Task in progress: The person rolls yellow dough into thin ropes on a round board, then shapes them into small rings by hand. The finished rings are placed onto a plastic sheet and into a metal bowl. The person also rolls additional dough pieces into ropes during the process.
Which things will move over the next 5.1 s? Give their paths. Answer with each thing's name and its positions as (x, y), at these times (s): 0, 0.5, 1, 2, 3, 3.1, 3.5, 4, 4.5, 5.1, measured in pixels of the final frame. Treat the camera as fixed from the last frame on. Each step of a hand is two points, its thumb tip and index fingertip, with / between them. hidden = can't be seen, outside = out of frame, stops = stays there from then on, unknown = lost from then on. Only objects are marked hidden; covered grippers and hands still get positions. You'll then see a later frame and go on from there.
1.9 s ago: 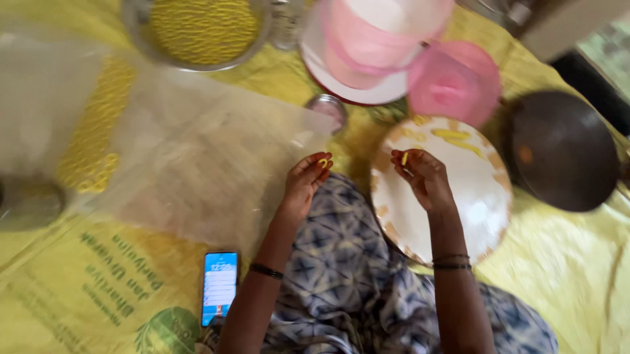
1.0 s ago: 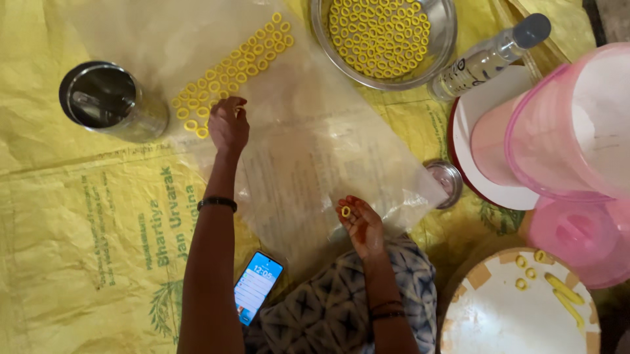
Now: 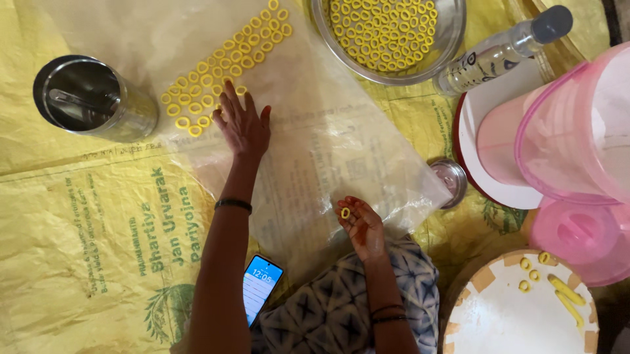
small yellow dough ring: (241, 90) (237, 90) (234, 93) hidden (229, 101) (228, 101) (221, 92) stops
small yellow dough ring: (345, 212) (345, 211) (346, 211) (349, 210) (344, 214) (344, 214) (342, 213) (280, 108) (245, 81) (231, 85)
left hand: (267, 109)/(245, 92) (267, 109)/(243, 91) (260, 106)/(237, 88) (238, 101)/(236, 102) (248, 123)/(237, 110) (249, 122)/(237, 107) (247, 122)/(230, 110) (264, 119)/(259, 120) stops
right hand: (361, 206)/(349, 199) (361, 204)/(349, 198) (361, 204)/(350, 198) (361, 206)/(351, 199) (366, 208)/(354, 201) (367, 208)/(355, 202) (368, 210)/(355, 202) (298, 114)/(297, 106) (274, 100)/(274, 86) (269, 91)/(264, 77)

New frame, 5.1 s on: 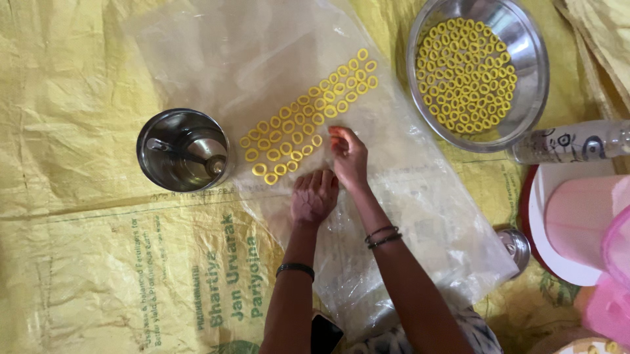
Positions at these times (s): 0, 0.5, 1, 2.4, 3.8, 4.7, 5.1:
small yellow dough ring: outside outside outside (554, 332) outside outside (421, 259)
small yellow dough ring: (589, 343) (589, 343) (589, 343) hidden (586, 340) (404, 235) (346, 211)
left hand: (334, 178)/(329, 180) (333, 180)/(328, 184) (315, 182)/(307, 176) outside (585, 345)/(597, 342) (399, 231)/(399, 224) (341, 204)/(338, 199)
right hand: (335, 143)/(332, 130) (357, 224)/(359, 211) outside/(470, 346) outside outside outside (466, 275)/(448, 261)

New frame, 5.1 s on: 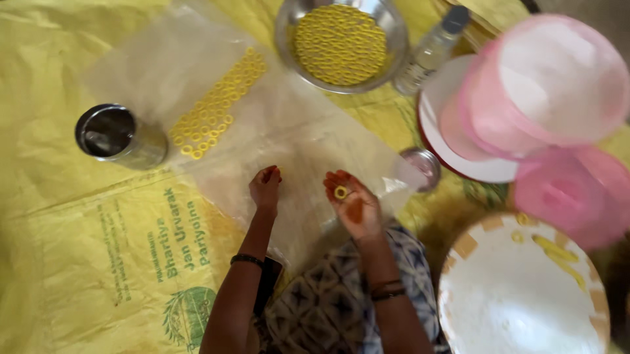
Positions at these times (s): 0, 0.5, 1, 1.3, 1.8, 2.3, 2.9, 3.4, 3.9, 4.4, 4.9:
small yellow dough ring: (341, 193) (316, 185) (317, 178) (318, 177) (320, 171) (317, 162) (283, 132) (246, 83) (243, 87) (256, 95) (256, 95)
small yellow dough ring: (278, 172) (237, 104) (244, 91) (241, 90) (236, 89) (236, 89) (236, 89) hidden hidden hidden hidden
left hand: (276, 171)/(276, 169) (244, 109)/(240, 102) (253, 107)/(229, 86) (248, 104)/(220, 80) (290, 141)/(290, 133) (314, 168)/(317, 163) (279, 139)/(276, 136) (241, 89)/(241, 86) (233, 92)/(234, 91) (271, 130)/(268, 129) (397, 163)/(398, 157)
right hand: (357, 182)/(341, 175) (330, 182)/(317, 178) (331, 178)/(319, 174) (333, 177)/(321, 172) (341, 171)/(325, 163) (344, 161)/(330, 152) (345, 166)/(328, 158) (341, 168)/(328, 160) (341, 168)/(328, 160) (344, 178)/(322, 170) (532, 317)/(498, 286)

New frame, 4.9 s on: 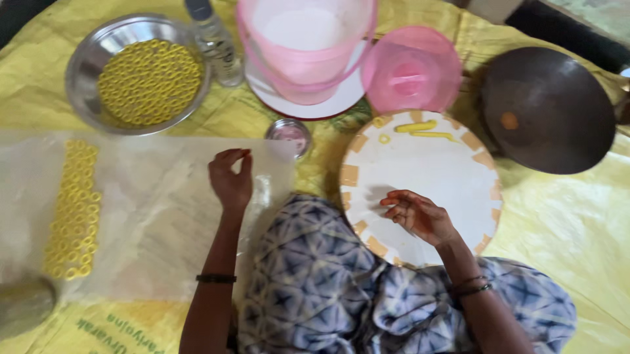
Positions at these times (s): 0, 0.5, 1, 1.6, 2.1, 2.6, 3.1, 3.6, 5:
small yellow dough ring: (379, 122) (377, 123) (372, 122) (405, 145) (406, 156) (433, 187) (447, 185) (445, 187) (251, 219)
small yellow dough ring: (384, 139) (384, 139) (384, 139) hidden hidden hidden hidden (409, 161) (215, 235)
left hand: (249, 157)/(247, 152) (373, 124)/(369, 122) (370, 118)/(367, 115) (404, 150)/(401, 143) (408, 161)/(409, 154) (403, 159)/(407, 145) (393, 153)/(396, 145) (395, 163)/(400, 152) (216, 237)/(214, 231)
right hand: (417, 201)/(388, 195) (443, 194)/(423, 180) (436, 182)/(423, 173) (444, 179)/(427, 170) (447, 177)/(426, 170) (453, 182)/(436, 175) (459, 178)/(446, 173) (454, 178)/(443, 173) (257, 203)/(242, 206)

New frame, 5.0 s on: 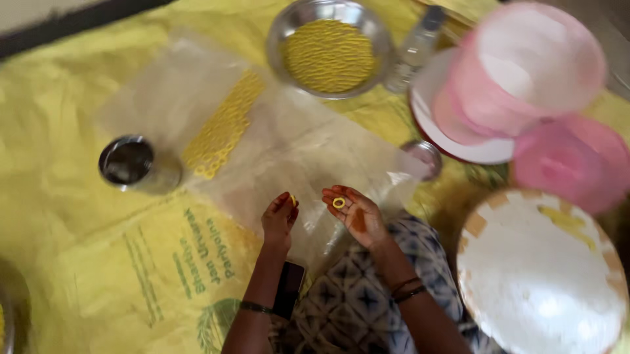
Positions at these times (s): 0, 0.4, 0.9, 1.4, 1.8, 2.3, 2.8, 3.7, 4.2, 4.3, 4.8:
small yellow dough ring: (339, 203) (334, 192) (332, 185) (333, 187) (335, 187) (334, 184) (337, 184) (295, 114) (283, 112) (281, 112) (269, 110)
small yellow dough ring: (293, 200) (259, 160) (250, 102) (248, 98) (246, 96) stops
left hand: (289, 201)/(288, 195) (260, 160)/(252, 158) (250, 110)/(246, 97) (250, 113)/(245, 100) (249, 113)/(248, 104) (247, 116)/(253, 105) (268, 136)/(263, 122) (282, 146)/(275, 135) stops
right hand: (351, 191)/(335, 188) (348, 180)/(331, 180) (348, 174)/(330, 173) (348, 177)/(331, 175) (350, 177)/(334, 175) (349, 175)/(332, 173) (351, 177)/(338, 173) (291, 115)/(288, 107) (275, 108)/(277, 104) (270, 106)/(273, 105) (266, 106)/(271, 107)

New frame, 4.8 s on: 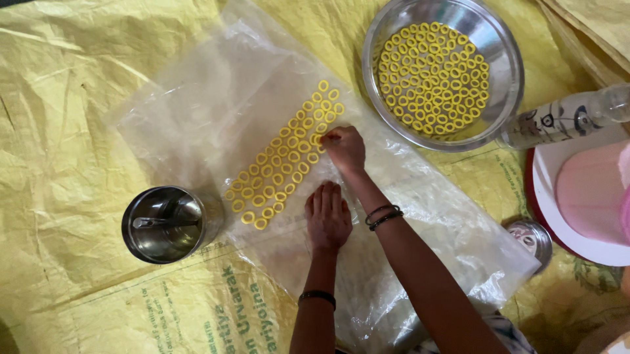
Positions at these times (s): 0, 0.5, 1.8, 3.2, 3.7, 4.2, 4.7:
left hand: (342, 201)/(336, 184) (341, 203)/(334, 186) (332, 204)/(324, 186) outside outside outside outside
right hand: (320, 138)/(326, 137) (335, 139)/(338, 134) outside outside outside outside outside

